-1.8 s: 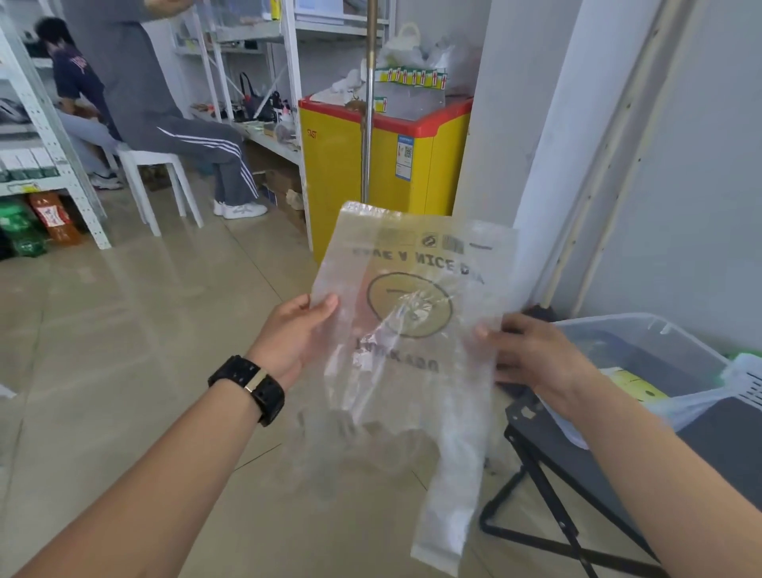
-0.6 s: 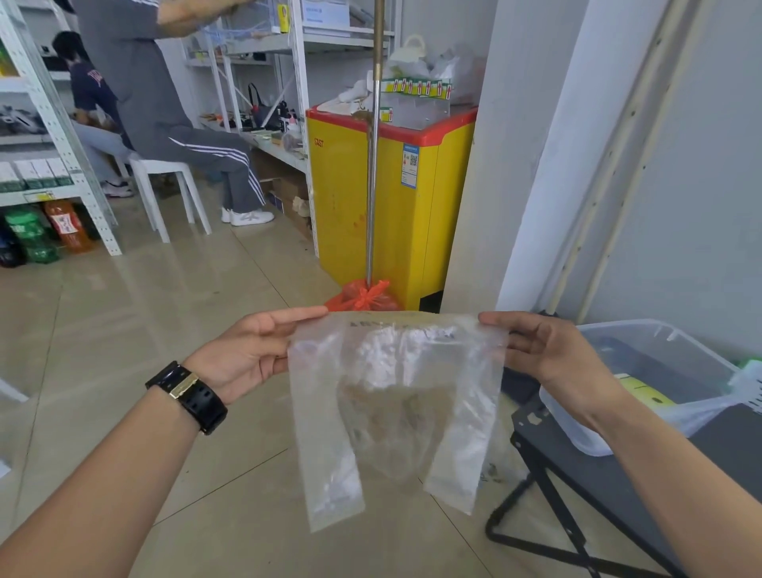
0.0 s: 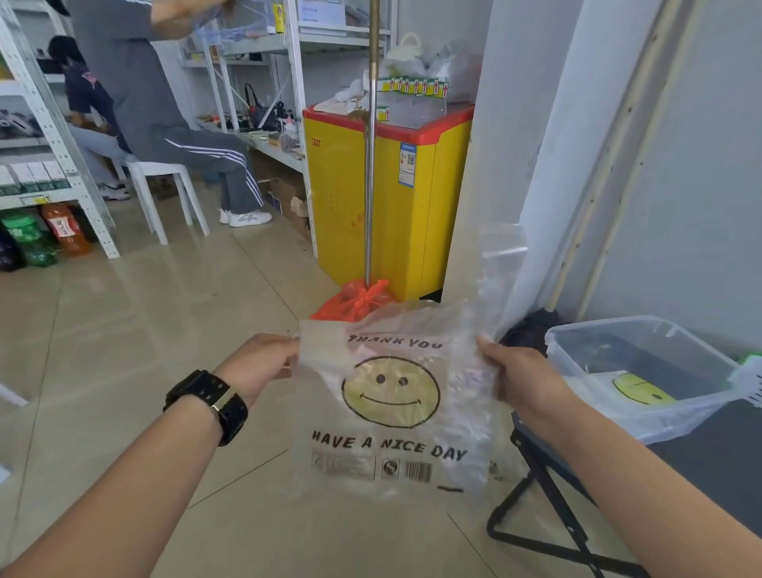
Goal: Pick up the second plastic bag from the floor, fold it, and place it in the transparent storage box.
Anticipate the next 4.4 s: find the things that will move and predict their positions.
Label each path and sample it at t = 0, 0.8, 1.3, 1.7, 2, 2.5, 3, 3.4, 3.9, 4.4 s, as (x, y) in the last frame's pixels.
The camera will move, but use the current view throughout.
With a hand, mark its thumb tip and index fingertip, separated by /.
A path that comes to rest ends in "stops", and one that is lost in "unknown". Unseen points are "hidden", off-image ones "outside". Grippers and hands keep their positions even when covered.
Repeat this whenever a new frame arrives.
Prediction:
clear smiley-face plastic bag: (395, 393) (400, 391) (397, 383) (398, 394) (413, 410) (386, 369) (395, 388) (390, 390) (434, 441) (429, 461)
left hand: (323, 351)/(325, 354) (310, 324)/(322, 307) (323, 338)/(328, 333) (316, 350)/(316, 352) (396, 393)/(386, 393) (352, 342)/(357, 340) (342, 346)/(346, 325) (344, 345)/(346, 332) (406, 364)/(406, 352) (419, 351)/(407, 364)
right hand: (472, 338)/(461, 355) (481, 345)/(476, 329) (486, 340)/(476, 329) (486, 335)/(483, 341) (453, 336)/(453, 348) (482, 338)/(510, 325) (463, 363)/(461, 352) (453, 369)/(457, 360) (418, 371)/(424, 377) (410, 376)/(420, 393)

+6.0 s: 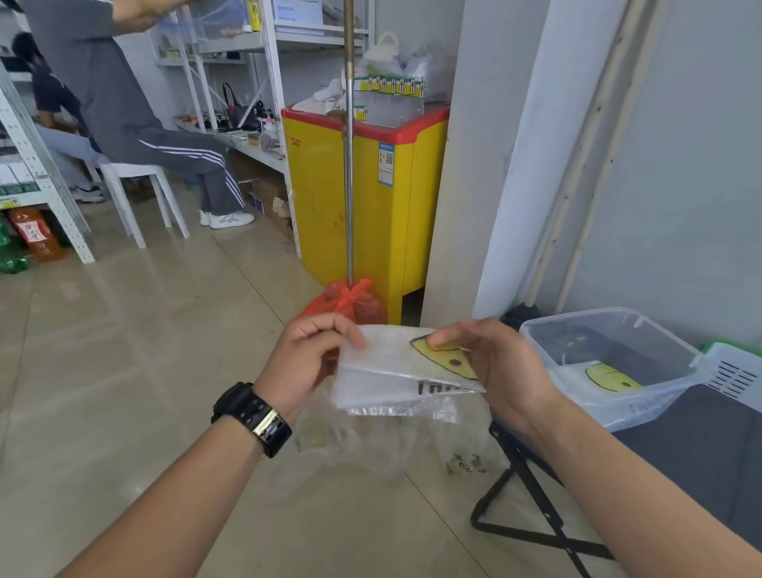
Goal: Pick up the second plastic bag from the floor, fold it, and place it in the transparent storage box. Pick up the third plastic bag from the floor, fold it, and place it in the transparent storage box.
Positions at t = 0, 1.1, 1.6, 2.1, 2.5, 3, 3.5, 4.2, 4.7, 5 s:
clear smiley-face plastic bag: (399, 367) hidden (437, 376) (611, 343) (595, 381) (580, 382) stops
crumpled clear smiley-face plastic bag: (379, 443) (379, 443) (379, 443) (379, 443) (379, 443) (379, 443) (313, 382) (297, 407) (419, 369) (439, 369)

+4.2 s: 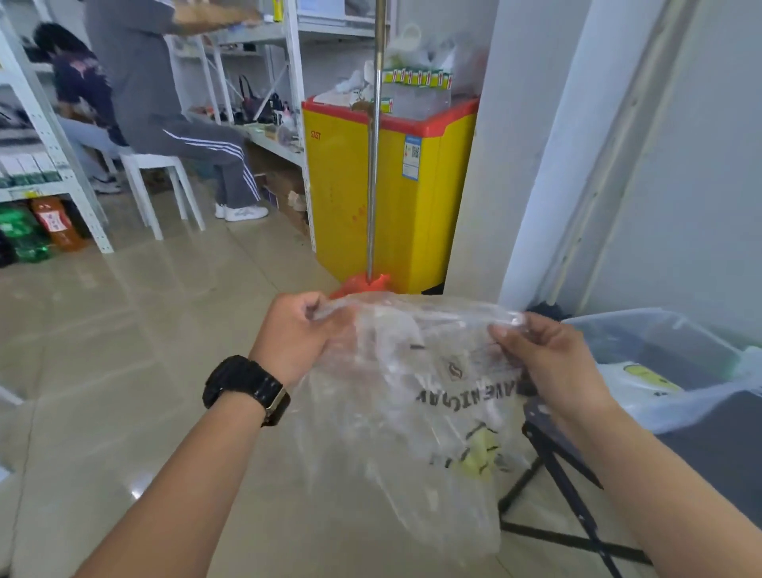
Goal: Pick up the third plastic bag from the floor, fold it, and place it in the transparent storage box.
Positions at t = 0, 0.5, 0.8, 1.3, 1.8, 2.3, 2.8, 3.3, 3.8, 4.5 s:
crumpled clear smiley-face plastic bag: (435, 405) (463, 397) (479, 389) (464, 401) (405, 375) (396, 401) (468, 381) (460, 359) (474, 369) (495, 362)
left hand: (362, 304)/(332, 331) (409, 326)/(408, 331) (413, 304)/(400, 296) (425, 354)/(415, 342) (341, 294)/(337, 296) (351, 311)/(349, 310) (368, 317)/(377, 317) (306, 318)/(308, 300) (318, 339)/(297, 356) (351, 336)/(355, 308)
right hand: (492, 328)/(492, 344) (492, 299)/(496, 328) (532, 286)/(518, 317) (505, 298)/(499, 340) (539, 289)/(530, 308) (485, 348)/(488, 346) (509, 296)/(505, 306) (558, 294)/(554, 296) (568, 285)/(556, 300) (592, 284)/(589, 304)

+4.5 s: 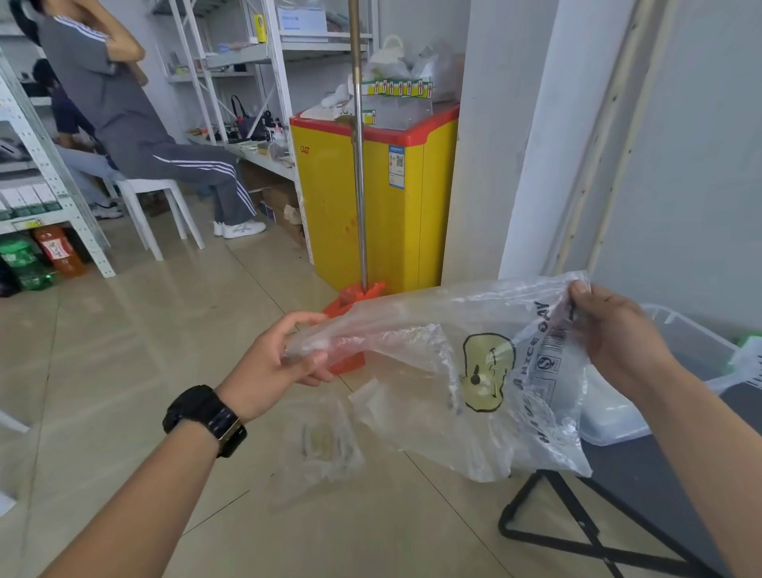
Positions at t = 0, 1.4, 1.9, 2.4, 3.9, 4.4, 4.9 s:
crumpled clear smiley-face plastic bag: (476, 369) (472, 367) (476, 373) (463, 382) (365, 404) (380, 463) (332, 392)
left hand: (330, 351)/(332, 323) (318, 363)/(317, 339) (332, 366)/(333, 363) (294, 338)/(277, 364) (285, 313)/(285, 311) (400, 371)/(401, 346) (262, 308)/(266, 300)
right hand: (569, 285)/(566, 307) (584, 284)/(560, 297) (589, 280)/(568, 296) (565, 291)/(552, 313) (463, 358)/(467, 375) (407, 365)/(409, 379) (464, 422)/(452, 421)

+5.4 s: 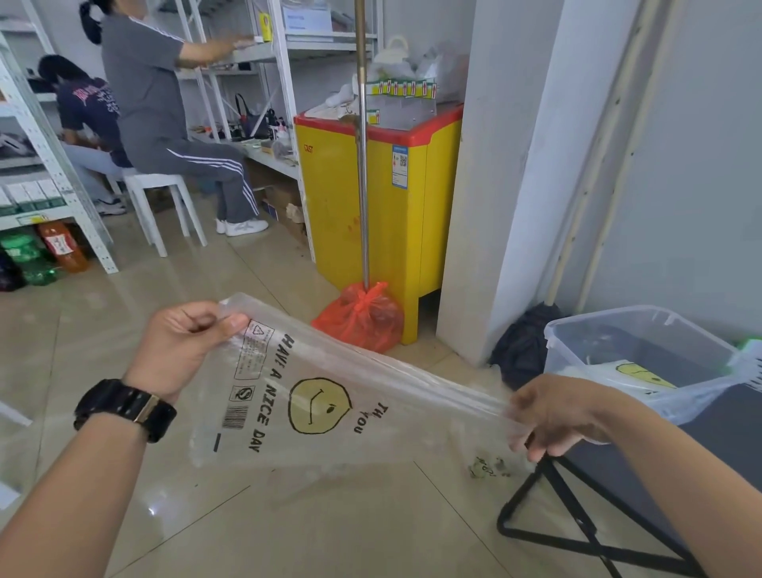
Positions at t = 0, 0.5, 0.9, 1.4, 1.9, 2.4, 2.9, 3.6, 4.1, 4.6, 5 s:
crumpled clear smiley-face plastic bag: (333, 399) (350, 399) (355, 394) (341, 393) (395, 417) (393, 431) (415, 376) (401, 360) (409, 379) (401, 348) (391, 407)
left hand: (246, 319)/(249, 319) (256, 318)/(257, 310) (253, 316)/(258, 307) (239, 313)/(239, 302) (402, 354)/(395, 354) (362, 327)/(363, 336) (340, 314)/(349, 316) (335, 337)/(343, 334) (300, 362)/(327, 336) (306, 327)/(314, 336) (348, 347)/(349, 338)
right hand: (522, 434)/(513, 431) (527, 374)/(516, 370) (544, 368)/(532, 355) (517, 390)/(533, 397) (415, 360)/(418, 375) (444, 343)/(441, 362) (491, 315)/(477, 326) (469, 365)/(481, 335) (509, 358)/(477, 336) (486, 344)/(484, 357) (489, 343)/(527, 320)

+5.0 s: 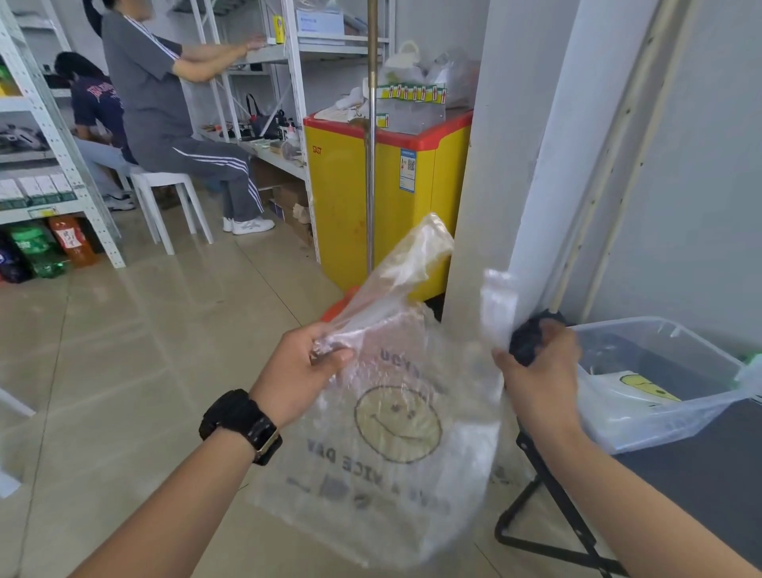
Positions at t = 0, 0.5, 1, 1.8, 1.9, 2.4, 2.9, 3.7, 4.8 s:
crumpled clear smiley-face plastic bag: (393, 411) (368, 457) (389, 439) (391, 425) (388, 427) (383, 437) (389, 421) (392, 395) (406, 384)
left hand: (352, 350)/(353, 341) (376, 399)/(366, 400) (305, 391)/(309, 387) (288, 368)/(290, 379) (285, 362)/(288, 369) (278, 366)/(280, 364) (280, 367)/(286, 365) (349, 352)/(345, 312) (330, 349)/(330, 322)
right hand: (492, 350)/(531, 328) (465, 386)/(469, 375) (535, 376)/(545, 382) (565, 345)/(590, 368) (562, 346)/(592, 371) (538, 382)/(566, 398) (545, 356)/(555, 369) (433, 370)/(436, 386) (486, 361)/(482, 347)

